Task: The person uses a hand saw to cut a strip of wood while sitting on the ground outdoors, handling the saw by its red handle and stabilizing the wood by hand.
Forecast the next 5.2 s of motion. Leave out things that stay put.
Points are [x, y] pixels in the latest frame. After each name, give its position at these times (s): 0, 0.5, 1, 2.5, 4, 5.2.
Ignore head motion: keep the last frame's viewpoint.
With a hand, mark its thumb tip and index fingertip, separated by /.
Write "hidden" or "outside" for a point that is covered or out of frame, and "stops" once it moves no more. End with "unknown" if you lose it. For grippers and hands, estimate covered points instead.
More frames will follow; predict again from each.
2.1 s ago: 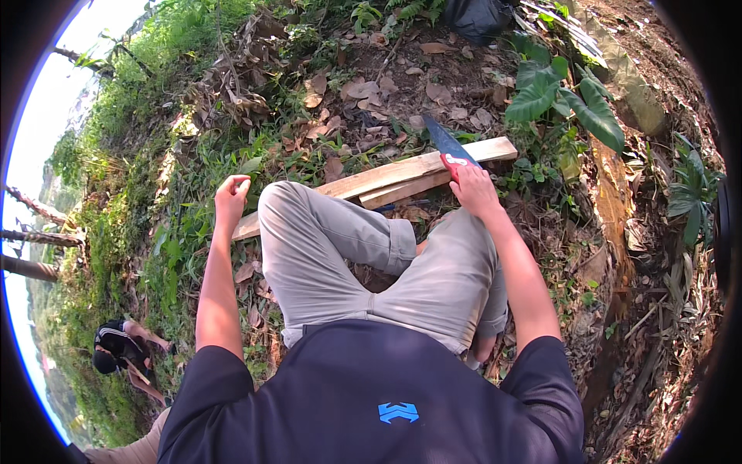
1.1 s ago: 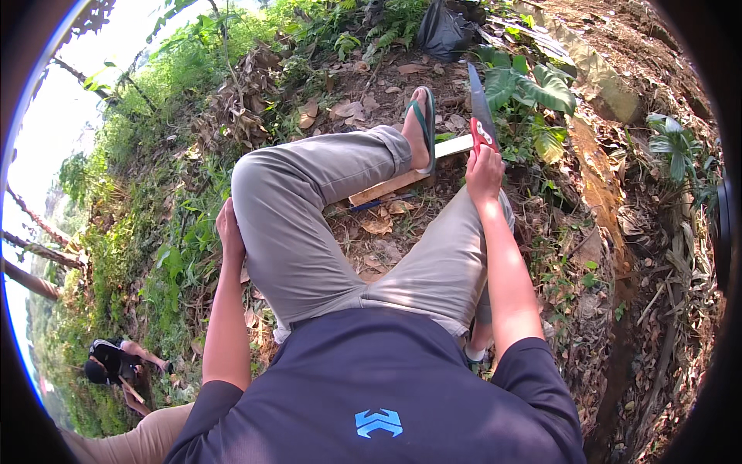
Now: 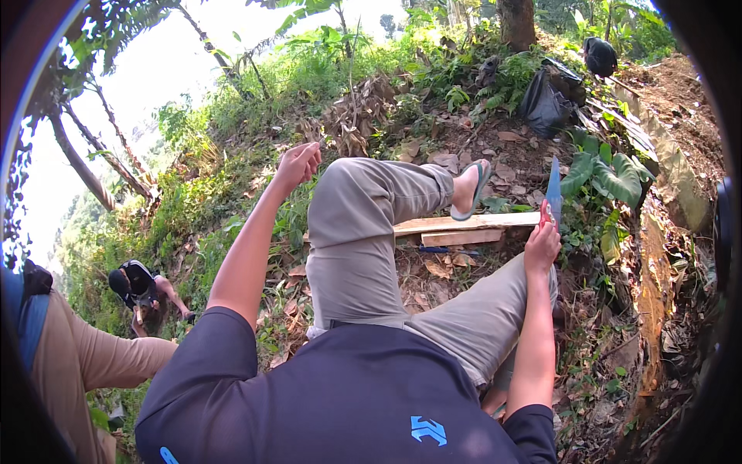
hand saw with red handle: [552, 197] [556, 214] [545, 195] [515, 219] [502, 227] [490, 206]
long wooden plank: [420, 225] [420, 225] [420, 225] [420, 225] [456, 196] [459, 186]
left hand: [316, 145]/[319, 165] [345, 173]/[353, 175] [328, 142]/[331, 150] [411, 235]/[417, 229] [397, 227]/[409, 217] [462, 213]/[459, 205]
right hand: [537, 226]/[544, 224] [542, 233]/[548, 236] [535, 230]/[542, 230] [510, 269]/[512, 268] [506, 266]/[506, 265] [493, 225]/[494, 232]

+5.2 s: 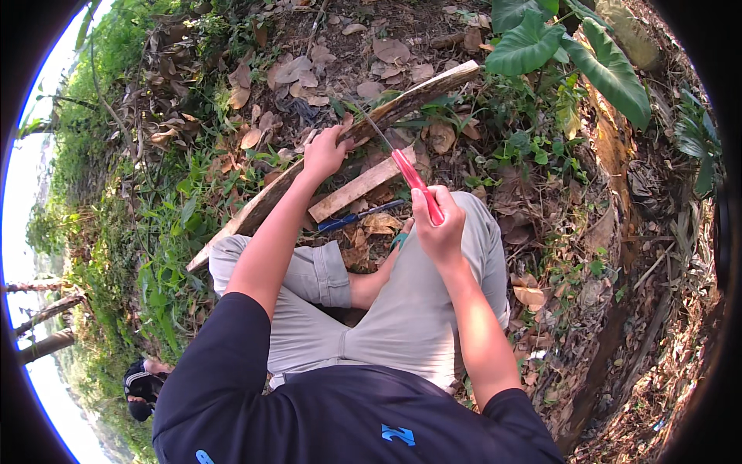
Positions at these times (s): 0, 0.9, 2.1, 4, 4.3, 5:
hand saw with red handle: [398, 157] [391, 150] [421, 186] [427, 205] [446, 195] [433, 175]
long wooden plank: [330, 148] [330, 149] [350, 156] [328, 132] [341, 133] [316, 164]
short wooden block: [362, 186] [362, 186] [362, 186] [362, 186] [362, 186] [341, 186]
left hand: [351, 143]/[343, 130] [351, 150]/[343, 135] [350, 178]/[335, 148] [332, 161]/[317, 134] [331, 161]/[322, 140] [338, 197]/[339, 175]
right hand: [415, 193]/[420, 200] [412, 186]/[415, 198] [425, 242]/[435, 246] [436, 264]/[447, 264] [444, 251]/[452, 254] [463, 225]/[463, 224]

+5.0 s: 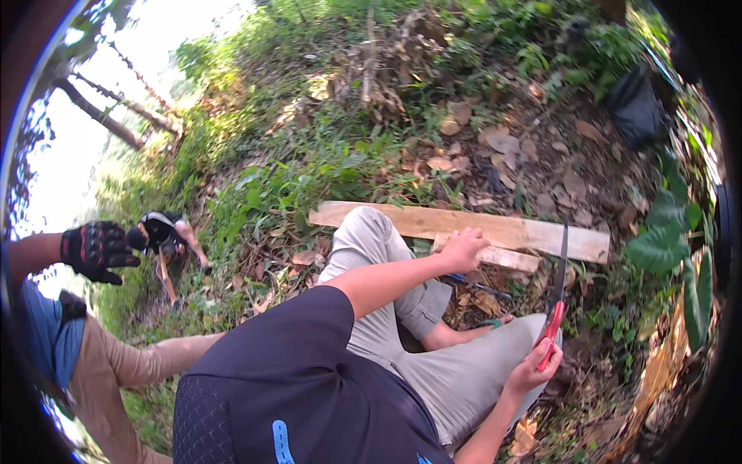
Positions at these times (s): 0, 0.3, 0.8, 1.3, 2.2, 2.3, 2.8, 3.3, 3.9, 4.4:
hand saw with red handle: [559, 295] [549, 240] [539, 239] [541, 238] [539, 241] [535, 237] [537, 244] stops
short wooden block: [487, 254] [454, 210] [224, 198] [162, 230] hidden hidden hidden hidden hidden hidden
blue-handled screwdriver: [470, 283] [470, 283] [470, 283] [470, 283] [470, 283] [470, 283] [470, 283] [468, 284] [453, 264] [449, 245]
left hand: [475, 260]/[488, 245] [438, 228]/[442, 202] [247, 217]/[227, 210] [188, 242]/[169, 243] [280, 256]/[290, 270] [288, 240]/[300, 253] [452, 275]/[459, 266] [446, 284]/[451, 275] [438, 258]/[440, 248] [455, 255]/[452, 237]
right hand: [548, 342]/[546, 343] [541, 282]/[548, 274] [531, 300]/[538, 288] [532, 297]/[539, 285] [529, 298]/[534, 285] [526, 297]/[533, 285] [529, 295]/[532, 287] [522, 303]/[529, 296] [498, 286]/[497, 289] [439, 253]/[454, 236]

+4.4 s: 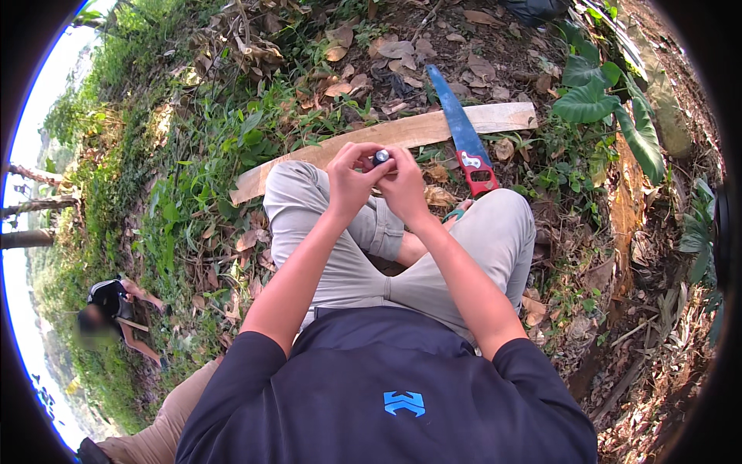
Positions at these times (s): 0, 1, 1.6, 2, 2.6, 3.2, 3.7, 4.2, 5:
blue-handled screwdriver: [381, 158] [440, 143] [441, 116] [447, 124] [452, 110] [444, 111] [434, 115] [437, 127] [422, 134]
left hand: [391, 164]/[381, 149] [274, 190]/[267, 180] [290, 196]/[277, 183] [296, 192]/[283, 181] [301, 190]/[283, 181] [301, 190]/[284, 181] [290, 194]/[276, 183] stops
right hand: [374, 170]/[381, 148] [453, 146]/[456, 149] [453, 109]/[450, 107] [460, 118]/[459, 117] [461, 108]/[467, 108] [450, 107]/[452, 104] [445, 111]/[446, 108] [447, 128]/[450, 123] [426, 137]/[435, 142]

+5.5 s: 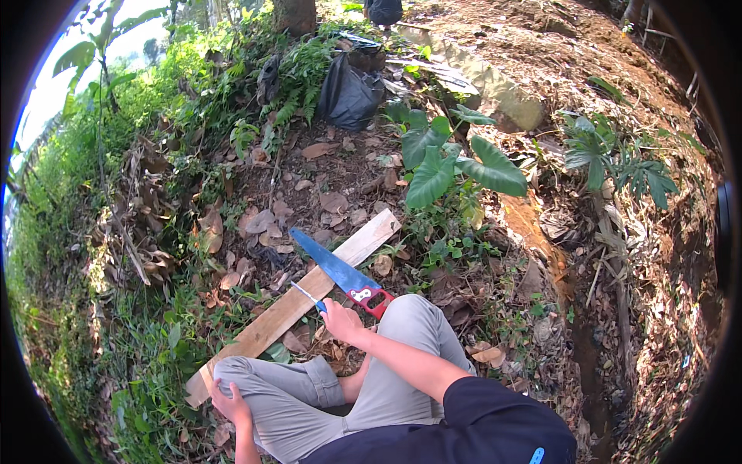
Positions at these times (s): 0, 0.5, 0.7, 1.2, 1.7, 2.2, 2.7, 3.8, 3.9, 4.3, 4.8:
blue-handled screwdriver: [315, 300] [316, 303] [307, 301] [317, 303] [313, 298] [320, 322] [313, 326] [318, 343] stops
left hand: [232, 386]/[218, 381] [230, 383]/[217, 378] [229, 385]/[216, 379] [229, 380]/[220, 372] [239, 370]/[234, 359] [320, 339]/[325, 342] [315, 341]/[314, 345] [294, 315]/[280, 296] [297, 316]/[281, 296] [301, 315]/[285, 293] [292, 321]/[282, 296]
right hand: [322, 312]/[326, 303] [321, 313]/[323, 302] [315, 316]/[320, 306] [324, 314]/[329, 306] [327, 313]/[329, 299] [320, 348]/[323, 325] [378, 304]/[377, 297] [361, 291]/[364, 287] [362, 291]/[366, 294] [363, 291]/[367, 299] [358, 290]/[361, 294]

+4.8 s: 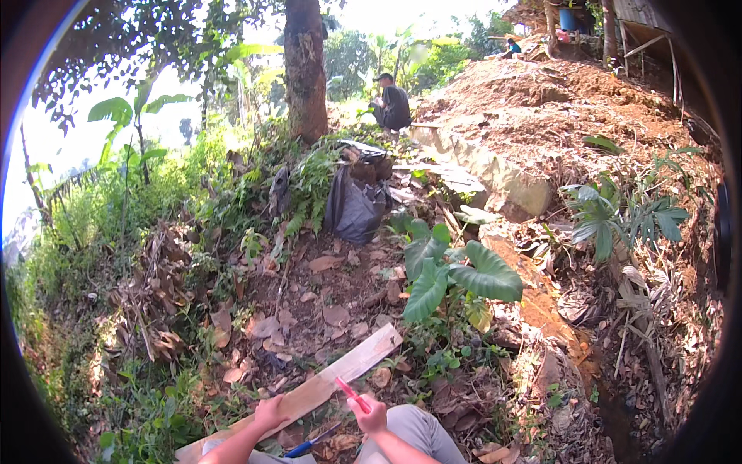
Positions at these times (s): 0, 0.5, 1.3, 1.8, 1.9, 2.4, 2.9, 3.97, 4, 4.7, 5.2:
hand saw with red handle: [341, 382] [331, 391] [317, 393] [313, 405] [312, 402] [319, 407] [310, 395] [312, 405] [312, 405] [327, 400] [370, 402]
long wooden plank: [297, 401] [305, 400] [294, 391] [298, 406] [303, 405] [313, 403] [285, 416] [280, 414] [280, 413] [291, 412] [291, 412]
left hand: [291, 420]/[283, 397] [290, 419]/[279, 396] [266, 412]/[264, 401] [274, 425]/[275, 412] [276, 427]/[276, 412] [301, 421]/[292, 410] [300, 415]/[293, 408] [298, 411]/[287, 402] [298, 411]/[286, 401] [242, 428]/[239, 415] outside/[181, 460]
right hand: [350, 399]/[354, 403] [345, 407]/[348, 408] [333, 412]/[333, 409] [324, 427]/[331, 428] [327, 430]/[334, 432] [335, 430]/[341, 433] [330, 415]/[336, 422] [336, 425]/[342, 431] [335, 426]/[342, 431] [338, 423]/[345, 425] [379, 424]/[377, 427]

